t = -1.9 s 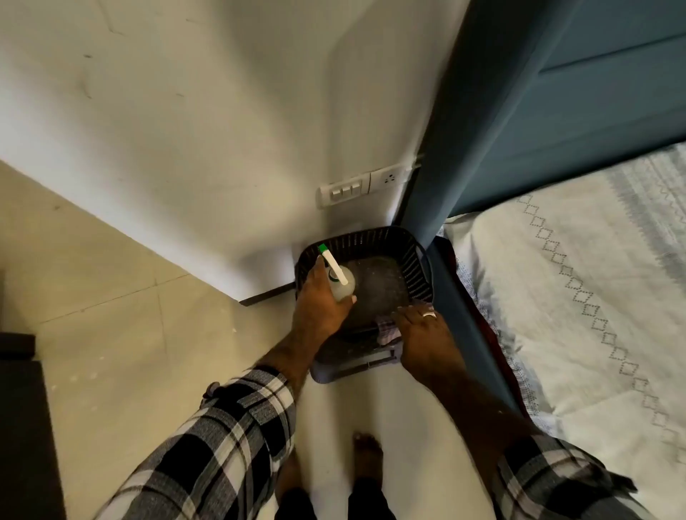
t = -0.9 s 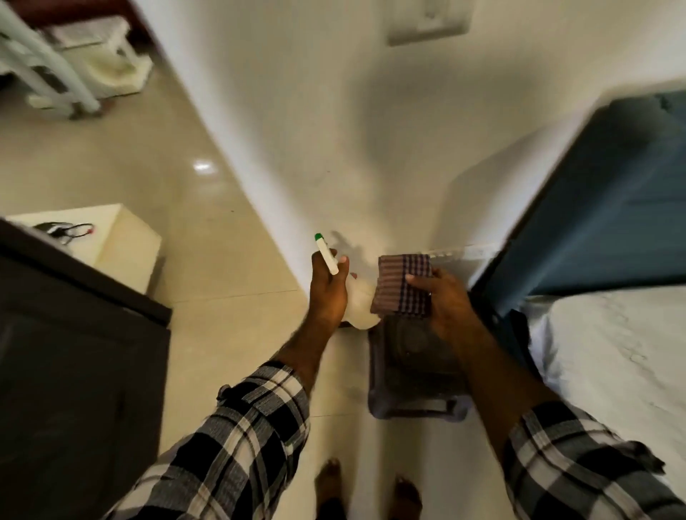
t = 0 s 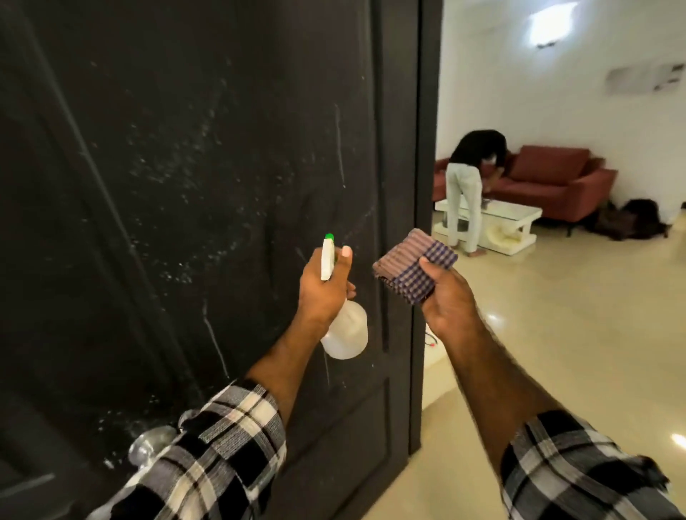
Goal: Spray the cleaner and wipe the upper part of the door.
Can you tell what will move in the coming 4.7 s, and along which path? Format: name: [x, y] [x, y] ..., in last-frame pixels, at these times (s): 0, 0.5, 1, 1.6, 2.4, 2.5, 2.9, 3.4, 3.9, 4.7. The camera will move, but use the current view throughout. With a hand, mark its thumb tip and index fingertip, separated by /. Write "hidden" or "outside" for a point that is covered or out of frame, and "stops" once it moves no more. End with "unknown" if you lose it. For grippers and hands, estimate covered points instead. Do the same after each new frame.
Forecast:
white spray bottle with green nozzle: [343, 316] [333, 98] [352, 11] outside outside outside outside outside outside outside
purple checkered cloth: [414, 266] [410, 24] outside outside outside outside outside outside outside outside
left hand: [343, 240]/[342, 248] outside/[338, 21] outside outside outside outside outside outside outside outside
right hand: [414, 255]/[416, 246] [404, 23]/[415, 11] outside outside outside outside outside outside outside outside

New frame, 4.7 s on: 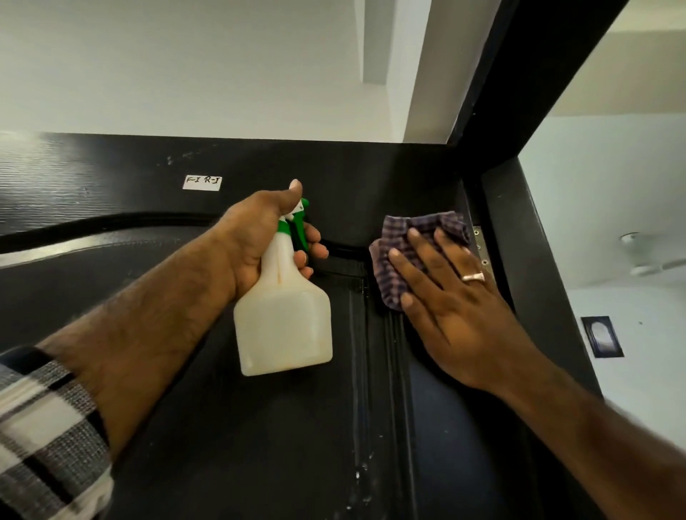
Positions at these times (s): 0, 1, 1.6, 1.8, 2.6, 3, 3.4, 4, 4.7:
white spray bottle with green nozzle: [282, 306] outside outside outside outside outside outside outside outside
purple checkered cloth: [420, 257] [243, 149] [107, 145] outside [101, 138] outside outside outside outside
left hand: [304, 185]/[318, 238] outside outside outside outside outside outside outside outside
right hand: [408, 298]/[399, 253] [205, 169]/[225, 137] [63, 168]/[93, 132] outside [55, 154]/[101, 131] outside outside outside outside

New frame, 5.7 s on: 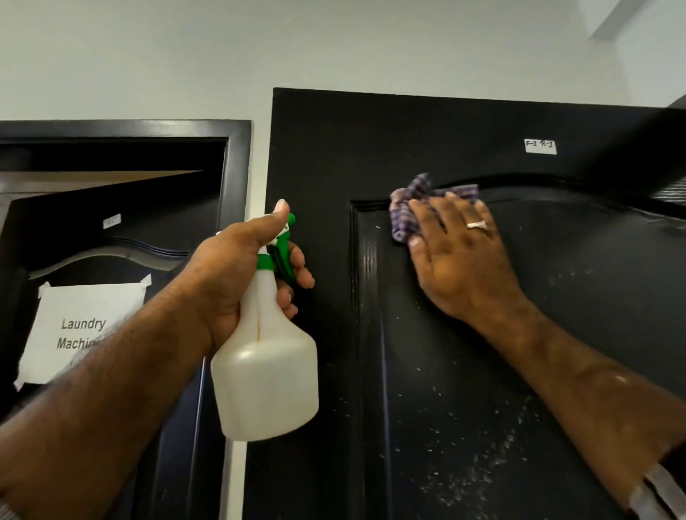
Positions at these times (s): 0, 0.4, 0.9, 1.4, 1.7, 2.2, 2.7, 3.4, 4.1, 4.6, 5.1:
white spray bottle with green nozzle: [264, 350] [289, 331] [401, 333] [528, 328] [612, 311] [657, 327] [662, 324] outside outside [652, 418] [618, 418]
purple checkered cloth: [431, 209] [400, 222] [546, 219] [679, 220] [667, 238] outside outside outside outside [654, 280] [660, 238]
left hand: [287, 205]/[305, 262] [319, 188]/[332, 242] [428, 200]/[435, 253] [562, 190]/[562, 236] [656, 177]/[642, 228] outside/[680, 249] outside outside outside/[677, 347] [657, 281]/[617, 329] [627, 272]/[583, 320]
right hand: [428, 235]/[436, 200] [378, 250]/[382, 228] [522, 249]/[534, 215] [627, 254]/[626, 224] [660, 267]/[644, 237] outside outside outside [685, 334]/outside [634, 318]/[626, 272] [634, 259]/[643, 221]

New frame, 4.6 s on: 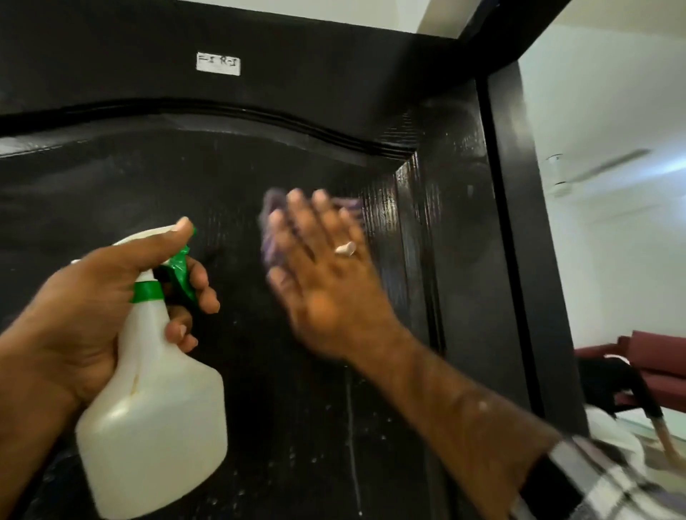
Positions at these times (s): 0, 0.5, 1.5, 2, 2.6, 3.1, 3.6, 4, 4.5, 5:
white spray bottle with green nozzle: [150, 393] [35, 405] outside outside outside outside outside outside outside outside
purple checkered cloth: [309, 225] [321, 177] [213, 213] outside outside outside outside outside outside [55, 340]
left hand: [181, 220]/[203, 284] [90, 208]/[110, 277] outside outside outside outside outside outside outside outside
right hand: [281, 270]/[283, 217] [289, 201]/[311, 157] [190, 237]/[205, 187] outside outside outside outside outside outside [1, 375]/[63, 320]

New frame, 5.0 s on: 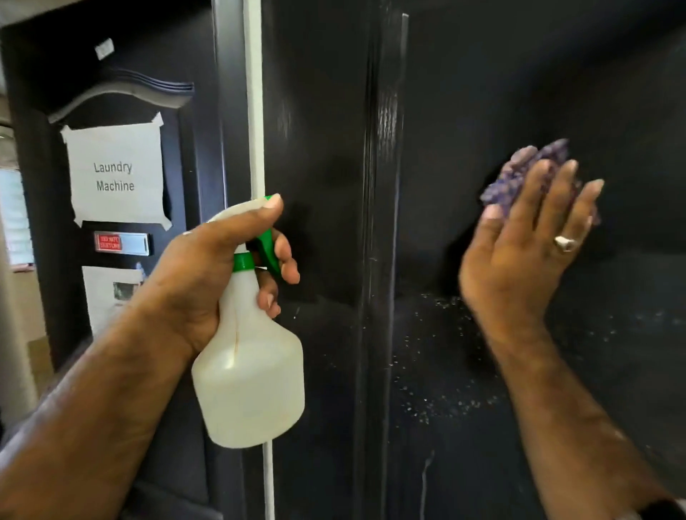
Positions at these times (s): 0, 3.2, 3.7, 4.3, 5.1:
white spray bottle with green nozzle: [248, 347] hidden outside outside outside
purple checkered cloth: [534, 185] hidden outside outside outside

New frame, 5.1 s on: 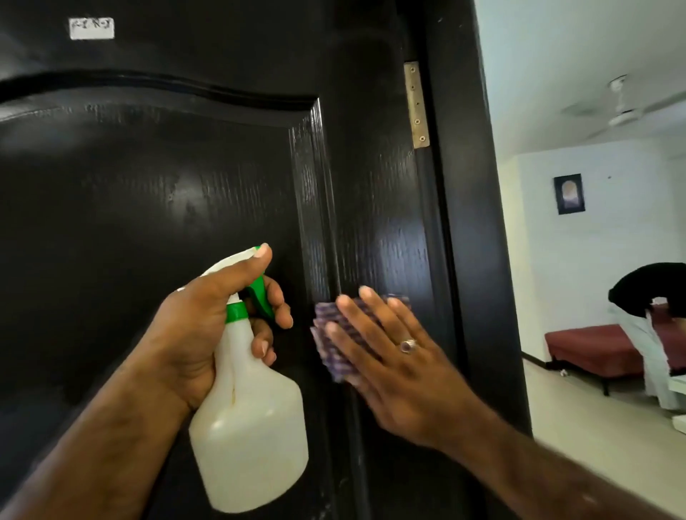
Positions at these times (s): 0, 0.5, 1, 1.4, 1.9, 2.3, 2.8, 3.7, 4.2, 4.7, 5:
white spray bottle with green nozzle: [247, 402] [240, 517] outside outside outside outside outside outside outside outside outside
purple checkered cloth: [359, 335] [374, 404] [389, 489] [390, 341] [411, 338] [408, 402] [332, 390] outside outside outside [46, 480]
left hand: [274, 254]/[282, 298] [268, 361]/[275, 407] [272, 456]/[282, 504] [280, 498]/outside outside outside outside outside outside outside outside
right hand: [352, 366]/[339, 314] [376, 437]/[364, 386] [386, 517]/[368, 465] [369, 377]/[378, 327] [391, 375]/[401, 328] [394, 417]/[390, 370] [328, 421]/[316, 373] outside outside outside/[88, 492] outside/[20, 465]

